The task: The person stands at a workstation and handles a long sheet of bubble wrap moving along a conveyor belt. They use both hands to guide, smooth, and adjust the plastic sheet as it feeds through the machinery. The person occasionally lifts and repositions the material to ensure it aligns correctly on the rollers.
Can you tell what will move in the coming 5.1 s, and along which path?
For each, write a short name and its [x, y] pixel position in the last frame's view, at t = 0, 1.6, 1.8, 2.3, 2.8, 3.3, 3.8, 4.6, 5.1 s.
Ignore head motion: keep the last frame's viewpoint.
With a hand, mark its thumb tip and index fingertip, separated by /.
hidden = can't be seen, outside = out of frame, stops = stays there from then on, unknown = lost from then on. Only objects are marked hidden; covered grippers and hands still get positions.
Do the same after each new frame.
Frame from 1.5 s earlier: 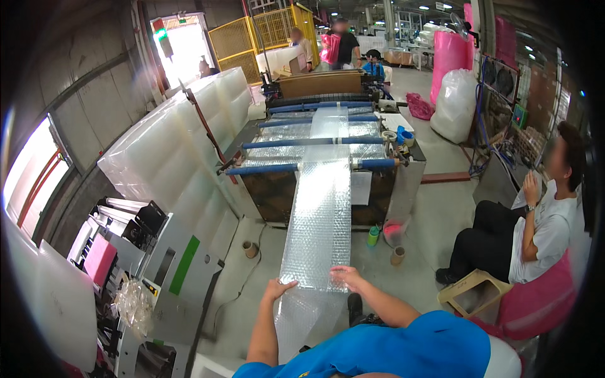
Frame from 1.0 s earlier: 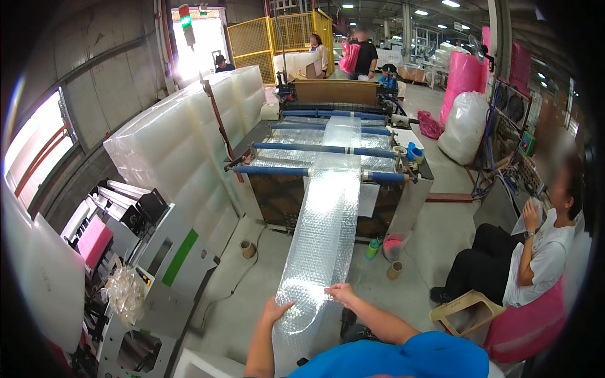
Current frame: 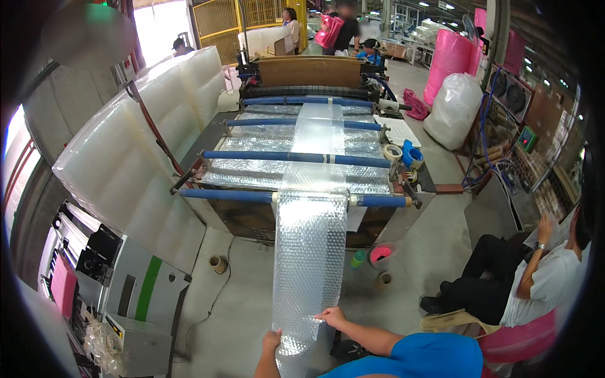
long clear bubble wrap sheet: [311, 238] [300, 295] [302, 284] [309, 259] [309, 243] [307, 243] [307, 268] [305, 279] [309, 244]
left hand: [281, 330]/[272, 333] [268, 354]/[257, 351] [272, 353]/[260, 350] [278, 347]/[266, 346] [280, 330]/[267, 331] [279, 298]/[265, 299] [277, 346]/[267, 339] [274, 335]/[265, 333] [281, 333]/[272, 334]
right hand: [315, 317]/[322, 318] [311, 346]/[316, 347] [312, 343]/[318, 344] [315, 341]/[320, 342] [317, 327]/[321, 328] [319, 291]/[321, 291] [314, 334]/[319, 333] stops

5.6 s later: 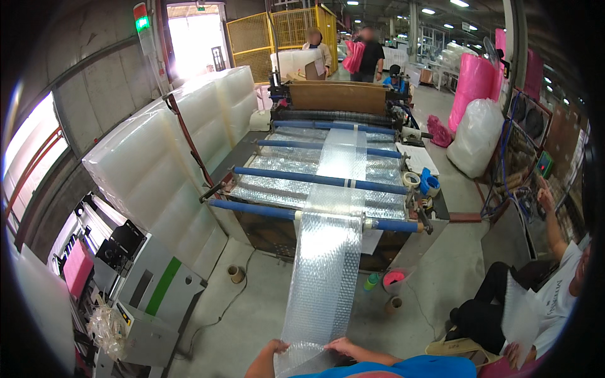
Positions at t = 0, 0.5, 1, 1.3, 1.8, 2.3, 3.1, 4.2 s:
long clear bubble wrap sheet: [327, 255] [322, 253] [324, 263] [316, 262] [326, 258] [321, 261] [322, 257] [315, 280]
left hand: [293, 343]/[286, 349] [289, 297]/[280, 297] [300, 295]/[286, 290] [299, 305]/[283, 297] [298, 311]/[287, 309] [293, 328]/[281, 328] [290, 315]/[281, 316] [283, 349]/[274, 344]
right hand: [324, 346]/[327, 346] [327, 301]/[330, 302] [313, 309]/[303, 313] [276, 348]/[273, 350] [299, 324]/[288, 328] [329, 313]/[334, 308] [327, 306]/[330, 308] [319, 343]/[321, 342]

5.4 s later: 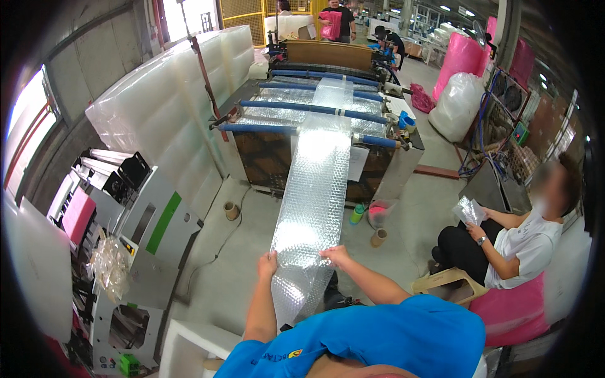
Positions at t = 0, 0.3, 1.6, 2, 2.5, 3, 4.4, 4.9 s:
long clear bubble wrap sheet: [314, 197] [314, 190] [318, 173] [314, 191] [311, 201] [313, 190] [317, 176] [315, 184]
left hand: [275, 252]/[270, 254] [279, 257]/[276, 264] [290, 220]/[280, 225] [291, 228]/[276, 227] [279, 241]/[268, 244] [268, 255]/[264, 258] [284, 218]/[280, 230] [286, 252]/[273, 257]
right hand: [320, 253]/[323, 254] [320, 259]/[325, 260] [324, 215]/[325, 214] [316, 247]/[318, 247] [311, 250]/[314, 247] [305, 253]/[309, 252] [326, 205]/[330, 209] [320, 229]/[323, 229]

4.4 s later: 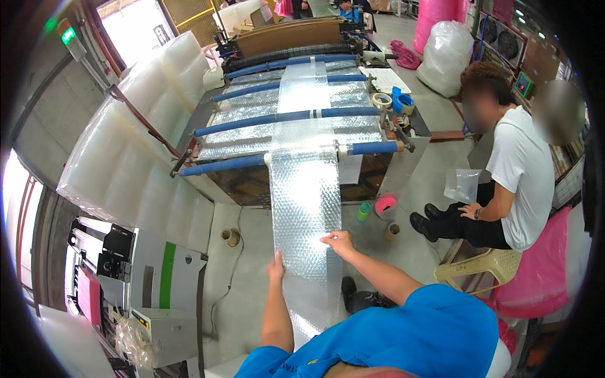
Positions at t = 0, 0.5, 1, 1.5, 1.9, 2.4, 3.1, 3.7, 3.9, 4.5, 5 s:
long clear bubble wrap sheet: [306, 200] [305, 216] [301, 247] [305, 258] [306, 237] [305, 201] [305, 193] [302, 239] [305, 248] [305, 244] [309, 221]
left hand: [281, 255]/[281, 267] [291, 295]/[281, 298] [285, 309]/[269, 305] [274, 308]/[273, 312] [277, 308]/[279, 312] [279, 268]/[281, 273] [285, 258]/[282, 265] [285, 294]/[272, 290] [286, 300]/[276, 298] [276, 301]/[268, 302] [279, 295]/[280, 302]
right hand: [323, 240]/[329, 242] [321, 273]/[325, 270] [313, 311]/[317, 306] [317, 311]/[325, 311] [321, 312]/[329, 311] [320, 268]/[327, 267] [321, 241]/[326, 240] [315, 293]/[320, 290] [318, 305]/[322, 302] [317, 314]/[323, 313] [322, 311]/[329, 309]

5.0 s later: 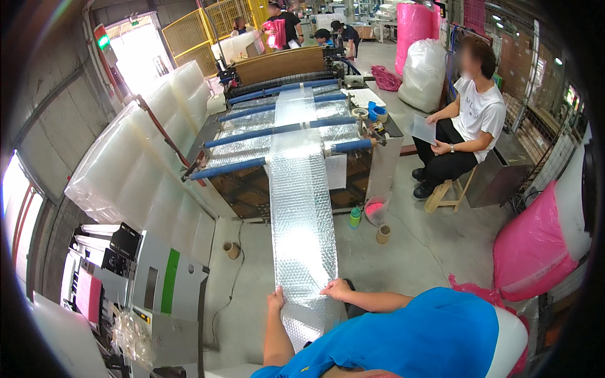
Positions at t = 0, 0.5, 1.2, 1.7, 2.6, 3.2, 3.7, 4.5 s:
long clear bubble wrap sheet: [301, 213] [294, 195] [291, 190] [294, 200] [298, 218] [300, 196] [294, 187] [295, 200]
left hand: [279, 286]/[280, 294] [276, 252]/[281, 265] [279, 271]/[274, 278] [288, 278]/[277, 278] [274, 281]/[273, 288] [283, 254]/[281, 262] [277, 220]/[272, 229] [286, 267]/[272, 277]
right hand: [320, 293]/[327, 293] [312, 246]/[317, 247] [310, 248]/[313, 247] [311, 266]/[316, 268] [315, 274]/[322, 275] [320, 247]/[324, 248] [311, 212]/[316, 213] [314, 233]/[315, 232]

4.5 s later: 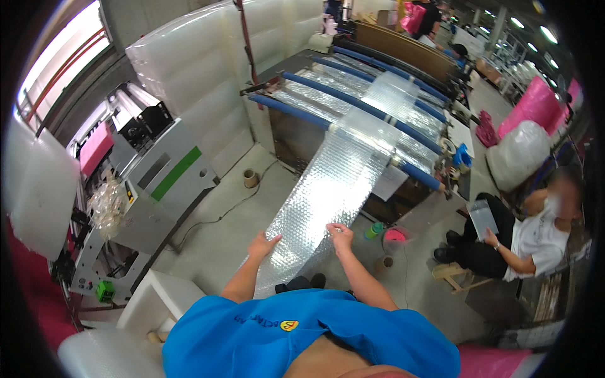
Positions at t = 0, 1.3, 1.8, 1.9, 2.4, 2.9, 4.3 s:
long clear bubble wrap sheet: [336, 184] [336, 190] [353, 175] [347, 168] [347, 171] [339, 186] [346, 179]
left hand: [282, 237]/[264, 235] [274, 241]/[268, 243] [308, 201]/[304, 203] [307, 184]/[303, 185] [312, 199]/[296, 190] [297, 214]/[282, 209] [299, 226]/[285, 226]
right hand: [329, 227]/[331, 226] [300, 273]/[306, 277] [336, 233]/[341, 235] [336, 215]/[341, 217] [345, 207]/[349, 211] [344, 213]/[348, 212] [322, 248]/[324, 252]

